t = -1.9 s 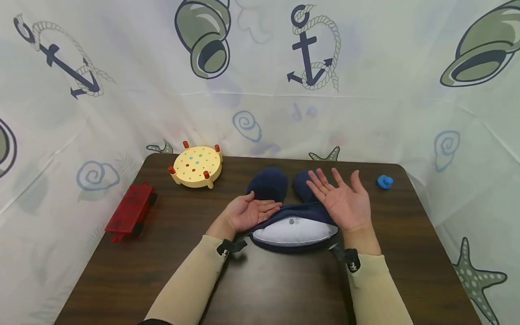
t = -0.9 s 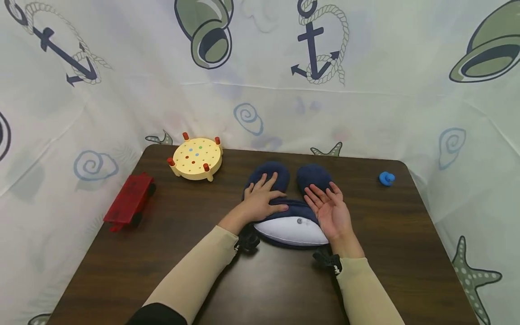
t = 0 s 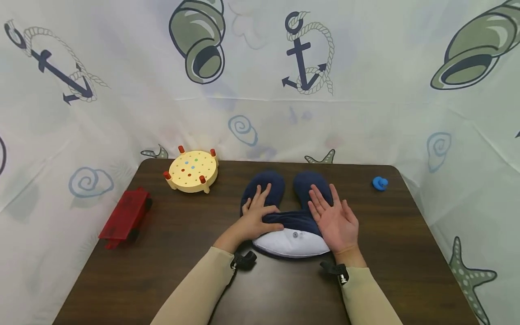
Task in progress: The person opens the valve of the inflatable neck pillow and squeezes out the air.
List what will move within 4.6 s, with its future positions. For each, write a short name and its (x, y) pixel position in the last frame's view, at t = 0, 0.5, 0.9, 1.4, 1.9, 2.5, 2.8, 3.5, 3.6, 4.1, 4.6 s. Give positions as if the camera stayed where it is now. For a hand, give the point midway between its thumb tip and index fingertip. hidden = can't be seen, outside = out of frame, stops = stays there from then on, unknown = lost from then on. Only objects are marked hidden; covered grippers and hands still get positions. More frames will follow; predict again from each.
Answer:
navy and white inflatable neck pillow: (289, 219) (289, 215) (290, 212) (291, 208) (291, 211) (288, 206) (290, 207) (293, 213) stops
left hand: (276, 220) (270, 213) (263, 209) (264, 203) (264, 203) (264, 203) (265, 206) (256, 198) (256, 190) (264, 208) (262, 205)
right hand: (330, 190) (312, 207) (309, 204) (308, 200) (306, 201) (303, 210) (305, 209) (314, 198) (318, 194) (313, 198) (309, 201)

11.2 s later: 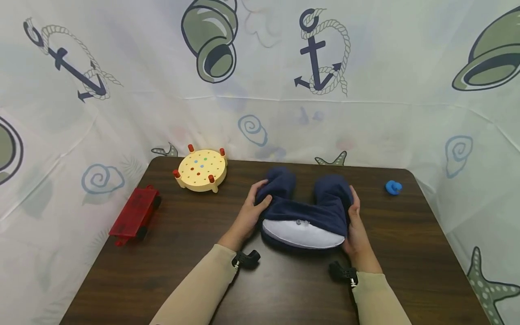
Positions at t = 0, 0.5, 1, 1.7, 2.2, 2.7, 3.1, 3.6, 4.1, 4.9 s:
left hand: (266, 190) (269, 202) (270, 197) (266, 197) (270, 205) (272, 196) (267, 201) (271, 196) (269, 197) (267, 200)
right hand: (341, 194) (315, 205) (324, 198) (335, 195) (317, 210) (319, 199) (321, 209) (324, 197) (333, 195) (314, 207)

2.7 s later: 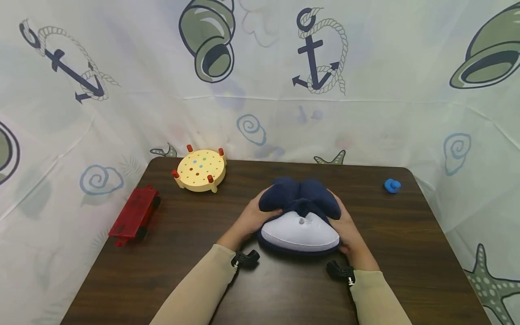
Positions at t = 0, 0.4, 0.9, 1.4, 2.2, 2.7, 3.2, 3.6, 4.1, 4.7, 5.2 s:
navy and white inflatable neck pillow: (300, 214) (300, 213) (302, 216) (301, 210) (297, 210) (300, 208) (304, 197) (303, 207) (304, 208) (303, 206) (302, 212)
left hand: (271, 195) (266, 201) (270, 195) (268, 196) (266, 199) (266, 195) (271, 198) (279, 216) (279, 208) (273, 206) (276, 209)
right hand: (318, 198) (320, 208) (323, 196) (332, 194) (313, 206) (323, 198) (329, 195) (315, 204) unknown

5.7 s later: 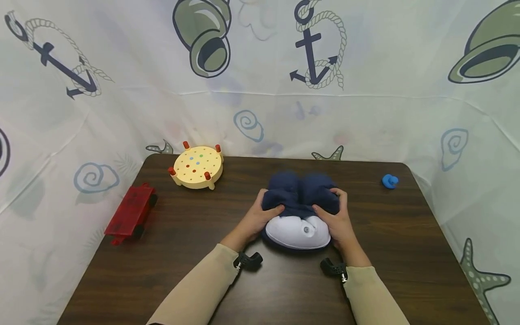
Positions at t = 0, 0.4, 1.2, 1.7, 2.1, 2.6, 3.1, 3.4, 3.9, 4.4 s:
navy and white inflatable neck pillow: (299, 212) (297, 214) (299, 219) (298, 218) (298, 218) (297, 220) (298, 223) stops

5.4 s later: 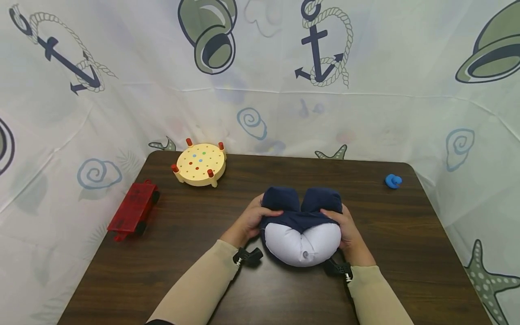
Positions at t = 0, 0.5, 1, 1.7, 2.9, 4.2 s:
navy and white inflatable neck pillow: (302, 225) (302, 223) (302, 223) (305, 213) (304, 216) (305, 222)
left hand: (277, 204) (273, 205) (274, 203) (266, 188) (280, 211) (278, 207)
right hand: (313, 204) (312, 203) (313, 203) (332, 189) unknown

